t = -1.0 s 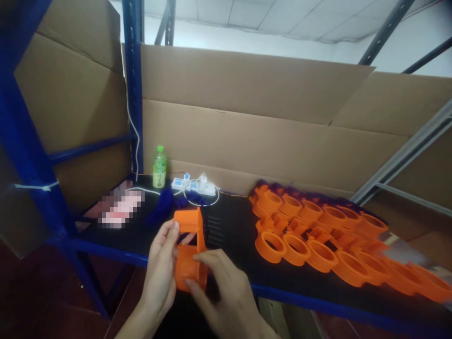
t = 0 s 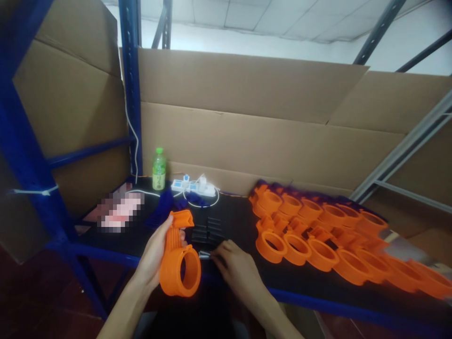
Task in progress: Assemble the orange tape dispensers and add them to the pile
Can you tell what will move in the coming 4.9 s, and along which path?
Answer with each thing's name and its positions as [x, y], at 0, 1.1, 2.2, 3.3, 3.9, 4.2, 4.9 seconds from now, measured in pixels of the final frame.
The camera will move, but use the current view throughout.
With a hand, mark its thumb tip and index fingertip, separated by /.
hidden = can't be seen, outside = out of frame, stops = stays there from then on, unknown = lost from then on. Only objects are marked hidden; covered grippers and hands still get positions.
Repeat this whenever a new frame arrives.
orange tape dispenser body: [179, 259] [182, 278] [183, 268] [193, 275] [185, 268] stops
silver metal blade: [206, 254] [217, 235] [186, 217] [192, 223] [178, 217] stops
black plastic insert: hidden hidden [212, 243] [192, 229] [178, 222] [182, 220] [182, 221]
left hand: [174, 217]/[182, 219] [195, 229]/[202, 234] [188, 221]/[192, 222] [196, 228]/[196, 225] [183, 220]/[184, 218] stops
right hand: [217, 254]/[213, 258] [225, 236]/[229, 244] [222, 243]/[219, 239] [207, 233]/[199, 229] [193, 238]/[186, 216] [204, 208]/[195, 199] [207, 205]/[208, 200]

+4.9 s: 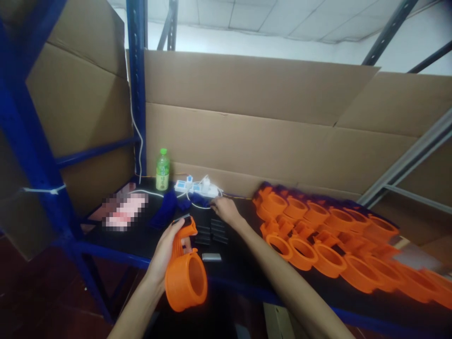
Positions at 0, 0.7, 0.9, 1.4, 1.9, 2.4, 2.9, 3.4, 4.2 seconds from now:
orange tape dispenser body: [185, 270] [196, 281] [196, 284] [198, 291] [175, 264] [154, 253] [163, 241] [187, 256] [193, 267]
silver metal blade: [180, 218] [181, 221] [184, 222] [189, 224] hidden hidden hidden hidden hidden
small blue plastic guard: [208, 202] [194, 225] [196, 227] [198, 231] [170, 217] [155, 211] [148, 211] [168, 221] [176, 229]
blue plastic side cover: hidden hidden hidden hidden hidden [172, 196] [178, 202] [196, 223] [203, 232]
left hand: [184, 219]/[189, 221] [186, 223]/[189, 223] [189, 224]/[189, 225] [193, 226]/[195, 229] [178, 216]/[182, 220] [169, 212]/[175, 217] [162, 211]/[163, 207] [180, 220]/[178, 213] [191, 231]/[185, 217]
right hand: [210, 206]/[211, 201] [204, 232]/[197, 230] [206, 236]/[200, 232] [208, 243]/[202, 239] [187, 210]/[182, 210] [169, 196]/[177, 187] [183, 195]/[182, 190] [193, 227]/[192, 217] [199, 236]/[199, 224]

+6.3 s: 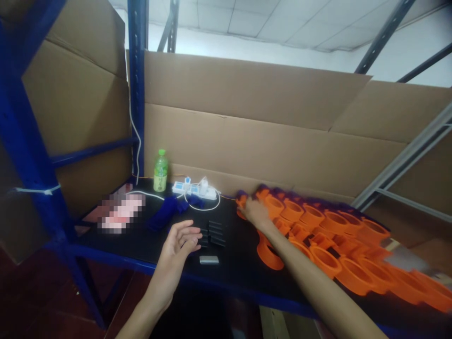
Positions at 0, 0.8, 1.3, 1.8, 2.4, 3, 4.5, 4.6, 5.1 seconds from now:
orange tape dispenser body: [269, 252] [269, 252] [273, 250] [244, 248] [181, 269] [191, 279] [198, 302] [197, 302] [194, 292]
silver metal blade: hidden hidden hidden hidden [206, 258] [220, 238] [207, 240] [204, 239] [201, 231]
left hand: [195, 232]/[193, 221] [197, 236]/[202, 230] [197, 234]/[203, 233] [204, 236]/[207, 229] [179, 220]/[183, 220] [195, 231]/[197, 222] [214, 249]/[215, 241] [213, 248]/[214, 241] [205, 238]/[206, 236]
right hand: [240, 206]/[248, 202] [224, 212]/[228, 208] [271, 258]/[269, 247] [251, 275]/[248, 270] [221, 263]/[212, 261] [224, 243]/[225, 247] [214, 238]/[218, 246] [211, 238]/[214, 244] [211, 227]/[208, 233]

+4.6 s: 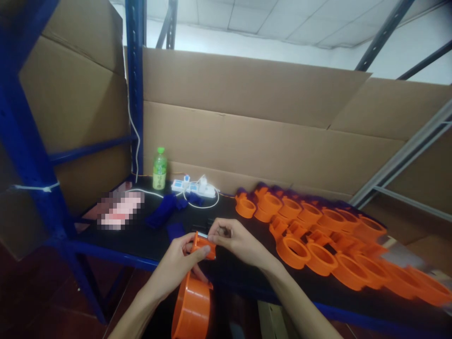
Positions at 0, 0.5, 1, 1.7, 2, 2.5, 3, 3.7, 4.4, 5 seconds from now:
orange tape dispenser body: [193, 294] [190, 285] [187, 273] [193, 286] [193, 282] [185, 272] [187, 267] [191, 275] [190, 283] [196, 294]
silver metal blade: [203, 235] [200, 228] [191, 220] [198, 230] [192, 227] [184, 220] [180, 219] [181, 220] [183, 221] [191, 226]
black plastic insert: hidden hidden [215, 240] [197, 236] [191, 233] [189, 225] [185, 223] hidden hidden hidden
small blue plastic guard: hidden hidden hidden hidden hidden [200, 200] [206, 199] [193, 224] [196, 227] [197, 233]
left hand: [211, 245]/[212, 238] [204, 235]/[204, 233] [194, 226]/[196, 226] [205, 233]/[204, 233] [196, 229]/[195, 228] [187, 222]/[189, 224] [185, 219]/[188, 222] [186, 222]/[186, 224] [187, 224]/[190, 227] [193, 229]/[195, 225]
right hand: [209, 235]/[213, 241] [209, 224]/[207, 230] [226, 241]/[224, 238] [213, 243]/[205, 238] [207, 238]/[198, 229] [203, 200]/[203, 194] [205, 198]/[206, 195] [203, 234]/[195, 224] [206, 236]/[198, 228] [208, 245]/[203, 234]

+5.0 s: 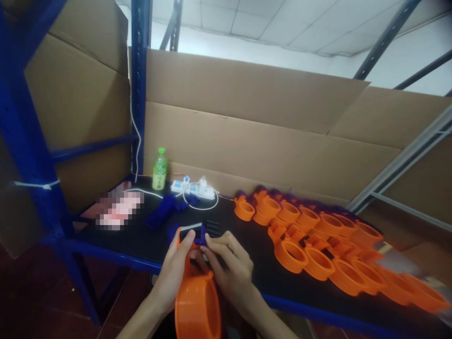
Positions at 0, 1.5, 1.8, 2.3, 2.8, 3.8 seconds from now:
orange tape dispenser body: [196, 296] [165, 257] [180, 267] [200, 277] [202, 279] [223, 308]
small blue plastic guard: [196, 234] [157, 210] [170, 220] [187, 230] [191, 233] [220, 275]
blue plastic side cover: hidden [190, 231] [192, 236] [212, 244] [211, 246] [237, 291]
left hand: [193, 230]/[194, 226] [164, 210]/[172, 213] [179, 218]/[183, 217] [192, 227]/[196, 220] [198, 233]/[198, 223] [238, 279]/[227, 243]
right hand: [207, 246]/[202, 236] [197, 218]/[199, 222] [192, 237]/[193, 223] [209, 250]/[209, 233] [209, 248]/[207, 234] [233, 260]/[227, 256]

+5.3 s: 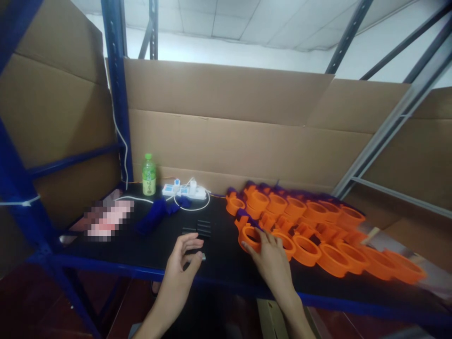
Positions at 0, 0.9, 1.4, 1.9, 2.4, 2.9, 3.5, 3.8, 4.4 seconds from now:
orange tape dispenser body: [283, 240] [286, 230] [180, 269] [176, 273] [175, 287] [174, 299] [185, 310] [195, 311] [166, 278]
silver metal blade: hidden hidden [199, 256] [197, 258] [215, 245] [214, 255] [217, 261] [209, 259] [174, 225]
left hand: [199, 249]/[197, 235] [192, 238]/[198, 237] [174, 228]/[184, 223] [179, 228]/[186, 229] [188, 237]/[198, 242] [195, 249]/[202, 250] [207, 265]/[211, 264] [213, 270]/[216, 270] [175, 231]/[179, 232]
right hand: [246, 238]/[256, 228] [282, 238]/[282, 235] [204, 281]/[197, 279] [205, 258]/[203, 263] [216, 250]/[218, 255] [219, 257]/[222, 265] [222, 262]/[226, 269] [215, 259]/[218, 268] [200, 245]/[196, 240]

